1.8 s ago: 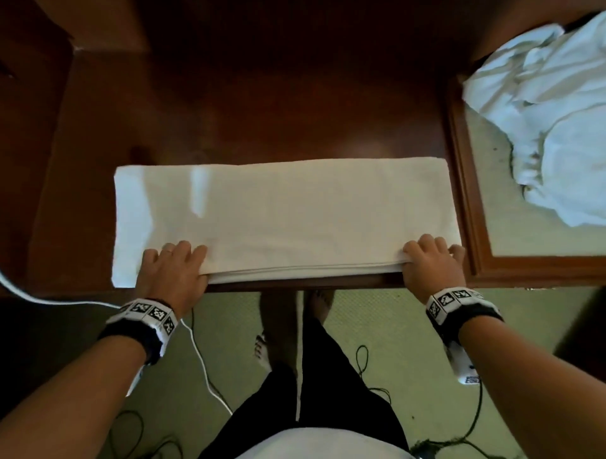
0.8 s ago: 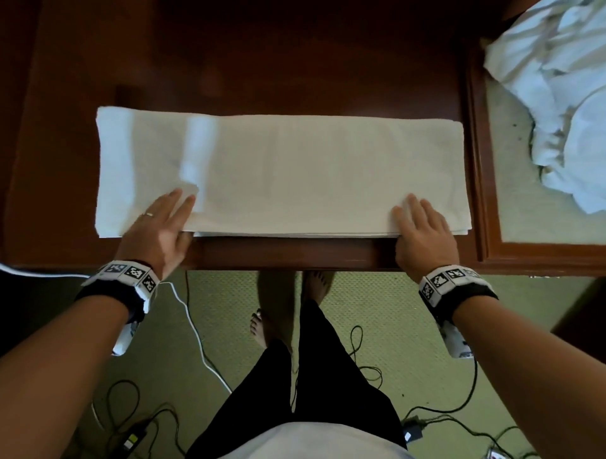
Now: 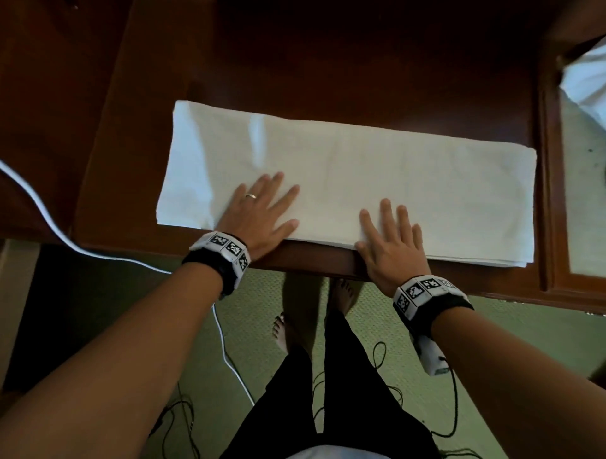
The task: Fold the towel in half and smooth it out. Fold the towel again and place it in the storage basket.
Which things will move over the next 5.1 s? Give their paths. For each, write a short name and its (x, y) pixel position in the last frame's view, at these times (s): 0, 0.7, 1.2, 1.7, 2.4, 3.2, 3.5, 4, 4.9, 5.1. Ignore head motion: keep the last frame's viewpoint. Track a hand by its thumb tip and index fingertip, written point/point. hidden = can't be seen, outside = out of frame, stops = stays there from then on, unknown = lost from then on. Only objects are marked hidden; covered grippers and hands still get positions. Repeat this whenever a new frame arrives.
white hotel towel with gold lettering: (348, 186) (340, 184) (325, 174) (435, 142) (420, 144) (434, 170) (432, 174) (434, 170) (430, 177) (428, 180)
left hand: (291, 219)/(292, 184) (311, 196)/(295, 161) (300, 186)/(285, 147) (325, 182)/(316, 155) (288, 158)/(294, 134) (336, 213)/(354, 206) (334, 232)/(350, 215) (392, 207)/(404, 168) (405, 156)/(390, 118) (393, 186)/(360, 166)
right hand: (360, 243)/(365, 212) (407, 201)/(419, 172) (498, 211)/(505, 209) outside (369, 189)/(369, 172) (430, 282)/(436, 265) (435, 288)/(447, 272) (422, 217)/(449, 197) (462, 194)/(496, 179) (452, 218)/(470, 230)

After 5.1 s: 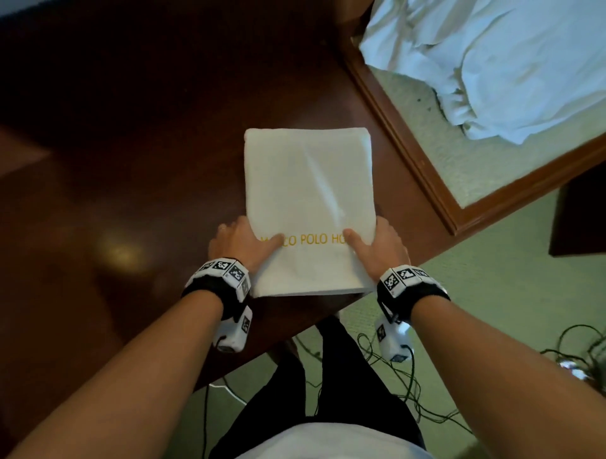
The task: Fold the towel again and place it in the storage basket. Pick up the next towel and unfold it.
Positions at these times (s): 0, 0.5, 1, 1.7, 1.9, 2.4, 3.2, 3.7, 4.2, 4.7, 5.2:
white hotel towel with gold lettering: (310, 210) (326, 218) (528, 149) outside outside outside outside outside outside outside outside
left hand: (284, 236)/(250, 231) (313, 246)/(293, 232) outside/(567, 122) outside outside outside outside outside outside outside outside
right hand: (346, 232)/(369, 225) (360, 240)/(375, 238) outside outside outside outside outside outside outside outside outside

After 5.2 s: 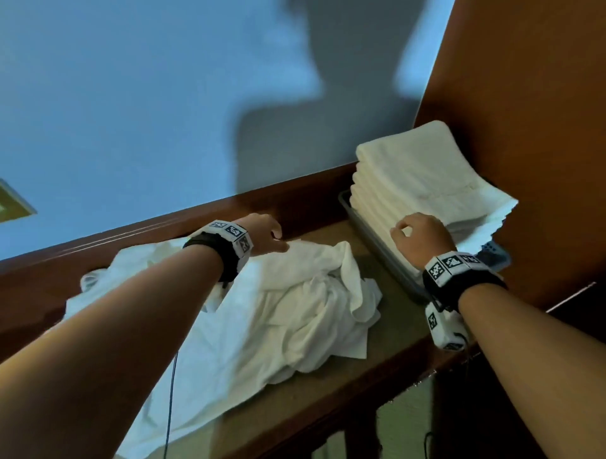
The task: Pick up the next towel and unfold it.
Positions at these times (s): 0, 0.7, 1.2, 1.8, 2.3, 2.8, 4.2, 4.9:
white hotel towel with gold lettering: (204, 350) (183, 330) (149, 338) outside outside hidden hidden hidden
left hand: (288, 244)/(279, 237) (141, 296)/(136, 275) (112, 307)/(103, 303) outside unknown
right hand: (394, 230)/(397, 236) (209, 282)/(218, 281) (165, 268)/(162, 263) outside outside unknown

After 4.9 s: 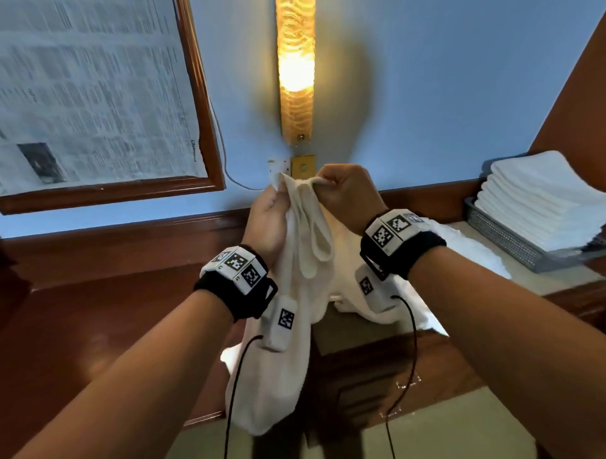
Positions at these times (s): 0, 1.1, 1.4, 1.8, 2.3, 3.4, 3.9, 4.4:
white hotel towel with gold lettering: (298, 289) (176, 354) (195, 352) (229, 386) (309, 373) (26, 431) outside (90, 443)
left hand: (287, 181)/(305, 195) (147, 198)/(169, 231) (125, 194)/(144, 233) (251, 230)/(261, 263) (280, 179)/(298, 222) outside outside (88, 271)/(57, 301)
right hand: (312, 184)/(323, 199) (221, 287)/(239, 291) (317, 331)/(316, 342) (285, 242)/(307, 268) (451, 352)/(462, 369) outside outside (62, 243)/(86, 250)

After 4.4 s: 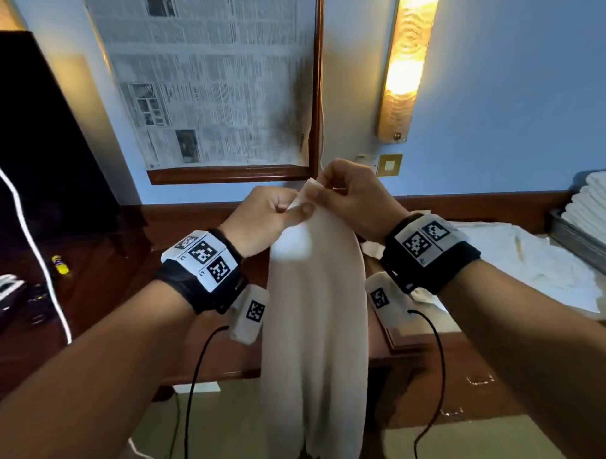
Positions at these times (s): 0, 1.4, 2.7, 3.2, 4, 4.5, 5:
white hotel towel with gold lettering: (315, 322) (253, 333) (287, 347) (277, 347) (332, 348) (315, 321) (314, 315)
left hand: (315, 207)/(293, 226) (252, 224)/(244, 240) (288, 248)/(282, 258) (281, 247)/(283, 262) (319, 281)/(310, 296) (296, 308)/(292, 307) (277, 303)/(279, 315)
right hand: (306, 186)/(319, 192) (279, 285)/(273, 281) (345, 333)/(344, 311) (293, 244)/(289, 247) (335, 277)/(334, 274) (326, 232)/(323, 231) (331, 208)/(329, 208)

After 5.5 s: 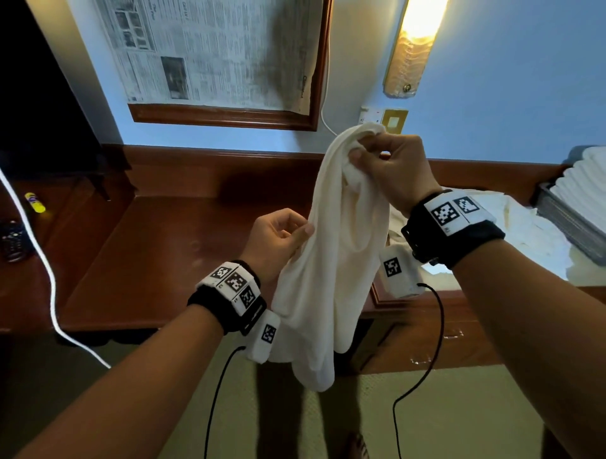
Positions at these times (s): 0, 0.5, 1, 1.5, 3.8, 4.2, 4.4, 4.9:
white hotel towel with gold lettering: (331, 256) (338, 248) (344, 260) (327, 287) (248, 237) (252, 262) (251, 255) (248, 247)
left hand: (314, 225)/(308, 230) (257, 258)/(260, 258) (228, 277)/(226, 272) (207, 267)/(198, 277) (137, 170)/(147, 168) (210, 269)/(199, 250) (211, 252)/(200, 237) (213, 261)/(202, 242)
right hand: (351, 147)/(348, 144) (379, 132)/(377, 130) (410, 147)/(412, 147) (401, 194)/(403, 192) (346, 180)/(348, 173) (308, 266)/(316, 252) (304, 252)/(311, 238) (307, 259)/(317, 248)

